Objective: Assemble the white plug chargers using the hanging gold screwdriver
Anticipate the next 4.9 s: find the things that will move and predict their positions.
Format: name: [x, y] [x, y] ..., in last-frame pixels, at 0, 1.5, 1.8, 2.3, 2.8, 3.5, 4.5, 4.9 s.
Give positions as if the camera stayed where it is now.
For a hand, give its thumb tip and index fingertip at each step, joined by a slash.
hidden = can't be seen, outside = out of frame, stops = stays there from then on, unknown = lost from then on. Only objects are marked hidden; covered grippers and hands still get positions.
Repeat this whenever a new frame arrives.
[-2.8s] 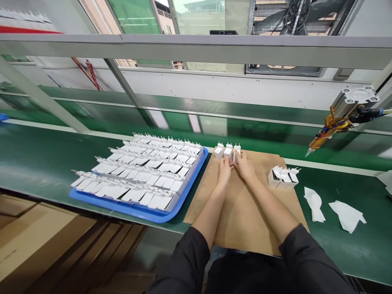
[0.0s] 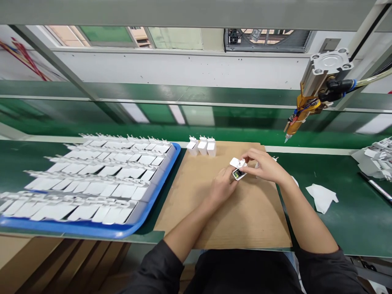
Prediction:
hanging gold screwdriver: [308, 102] [281, 132] [281, 133] [279, 134] [279, 134] [279, 134] [281, 136] [286, 130]
white plug charger: [238, 169] [238, 171] [240, 173] [239, 174] [239, 174] [239, 174] [238, 173] [243, 177]
left hand: [235, 177]/[237, 169] [241, 175]/[240, 164] [242, 177]/[241, 165] [243, 178]/[240, 168] [243, 178]/[240, 168] [243, 178]/[240, 168] [244, 177]/[241, 166] [251, 181]/[247, 170]
right hand: [240, 167]/[241, 163] [240, 164]/[250, 154] [238, 167]/[251, 158] [234, 170]/[248, 164] [237, 166]/[247, 161] [238, 167]/[249, 161] [237, 169]/[251, 157] [235, 166]/[249, 153]

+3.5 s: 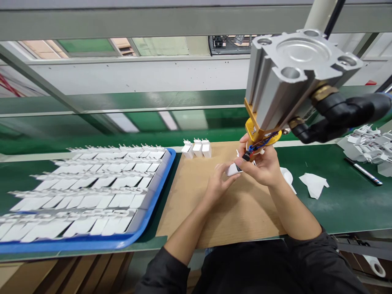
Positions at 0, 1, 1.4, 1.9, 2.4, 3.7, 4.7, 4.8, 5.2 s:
hanging gold screwdriver: [265, 127] [267, 129] [270, 123] [273, 125] [275, 135] [277, 142] [281, 143] [281, 143] [278, 143]
white plug charger: [233, 169] [233, 168] [241, 171] [239, 168] [240, 172] stops
left hand: [239, 174]/[235, 165] [239, 173]/[237, 163] [247, 176]/[242, 167] [246, 174]/[239, 168] [245, 180]/[241, 167] [245, 181]/[241, 168] unknown
right hand: [231, 161]/[240, 155] [230, 163]/[243, 152] [228, 161]/[240, 148] [221, 167]/[232, 146] [222, 174]/[232, 151] [225, 174]/[237, 154] [227, 175]/[243, 154] [227, 174]/[242, 154] [225, 174]/[238, 155]

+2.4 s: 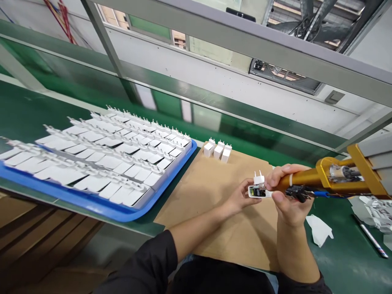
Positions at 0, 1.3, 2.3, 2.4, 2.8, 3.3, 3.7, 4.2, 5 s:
right hand: [272, 191]/[285, 174] [272, 192]/[290, 178] [274, 194]/[292, 180] [274, 193]/[292, 180] [274, 193]/[290, 179] [272, 196]/[292, 177] [274, 194]/[290, 177] stops

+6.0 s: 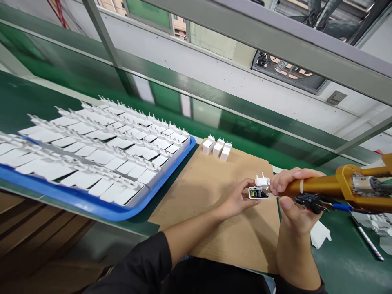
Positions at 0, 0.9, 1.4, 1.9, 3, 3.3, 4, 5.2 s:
hanging gold screwdriver: [350, 187] [340, 163] [333, 142] [342, 149] stops
white plug charger: [258, 192] [245, 177] [244, 180] [250, 186] [257, 201] [257, 201] [255, 202] [239, 175]
left hand: [265, 203]/[257, 188] [246, 186]/[246, 176] [245, 188]/[244, 177] [252, 197]/[253, 183] [262, 201]/[257, 197] [262, 201]/[258, 197] [259, 204]/[258, 189] [206, 151]/[202, 144]
right hand: [281, 197]/[295, 179] [276, 177]/[291, 160] [289, 152]/[305, 141] [287, 186]/[295, 180] [265, 206]/[267, 198] [265, 207]/[267, 199] [265, 207]/[264, 197] [236, 178]/[240, 167]

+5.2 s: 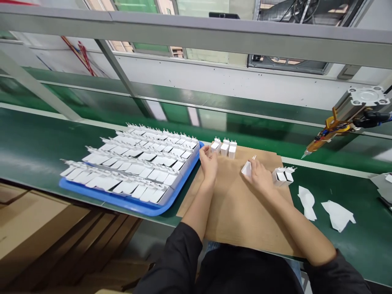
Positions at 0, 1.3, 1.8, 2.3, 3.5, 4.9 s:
white plug charger: [247, 169] [242, 150] [238, 150] stops
left hand: [215, 152]/[210, 146] [219, 159]/[217, 147] [220, 158]/[220, 147] [220, 160]/[218, 147] [213, 159]/[204, 146] [218, 159]/[213, 145]
right hand: [246, 172]/[248, 162] [242, 158]/[240, 154] [237, 159]/[236, 150] [237, 160]/[234, 149] stops

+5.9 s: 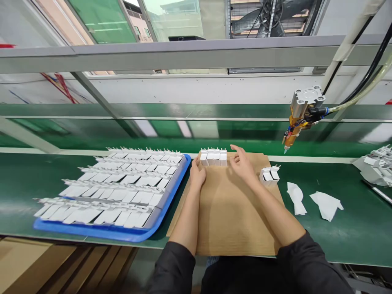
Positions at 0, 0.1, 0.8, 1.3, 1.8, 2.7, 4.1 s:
hanging gold screwdriver: [297, 123] [297, 123] [297, 123] [297, 123] [297, 123] [297, 123] [278, 153]
white plug charger: [266, 176] [266, 177] [260, 180] [244, 177] [239, 172] [242, 174] [246, 183]
left hand: [205, 169]/[199, 157] [208, 169]/[200, 155] [251, 191]/[247, 175] [245, 184]/[246, 172] [241, 179]/[239, 173] [243, 182]/[239, 165] [254, 189]/[250, 171]
right hand: [234, 159]/[229, 147] [242, 158]/[236, 148] [259, 172]/[260, 175] [248, 176]/[243, 167] [246, 174]/[244, 169] [298, 147]/[293, 148] [250, 181]/[256, 176]

